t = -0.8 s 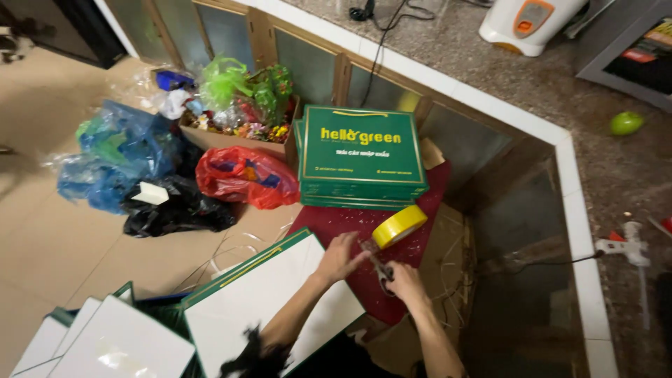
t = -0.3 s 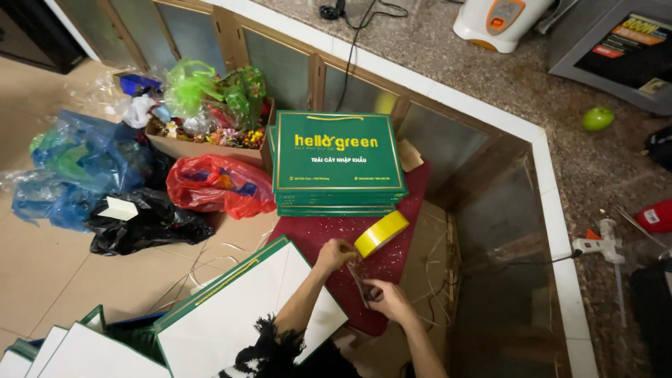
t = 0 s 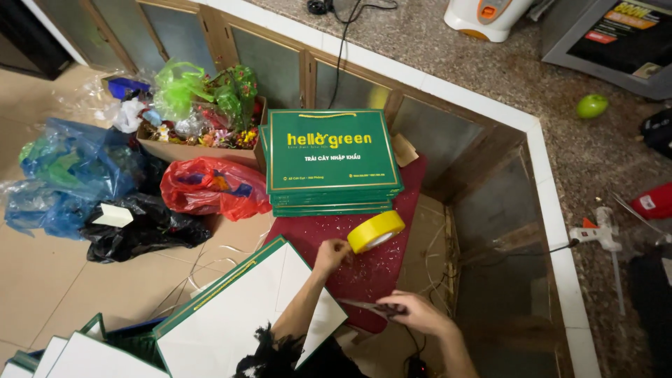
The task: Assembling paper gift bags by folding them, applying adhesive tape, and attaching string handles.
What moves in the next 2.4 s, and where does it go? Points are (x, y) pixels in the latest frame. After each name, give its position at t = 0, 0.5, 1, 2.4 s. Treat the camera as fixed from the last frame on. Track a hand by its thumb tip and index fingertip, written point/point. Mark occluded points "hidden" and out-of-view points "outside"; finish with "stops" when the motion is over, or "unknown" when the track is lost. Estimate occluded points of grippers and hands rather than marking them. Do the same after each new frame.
scissors: (376, 308) (382, 257) (391, 246) (362, 277)
yellow tape roll: (376, 231) (372, 233) (388, 223) (387, 230)
left hand: (348, 249)/(350, 250) (350, 254)/(343, 260) (265, 290)/(262, 295) (211, 318)/(214, 305)
right hand: (399, 322)/(379, 303) (383, 263)/(380, 250) (385, 249)/(388, 240) (365, 298)/(363, 284)

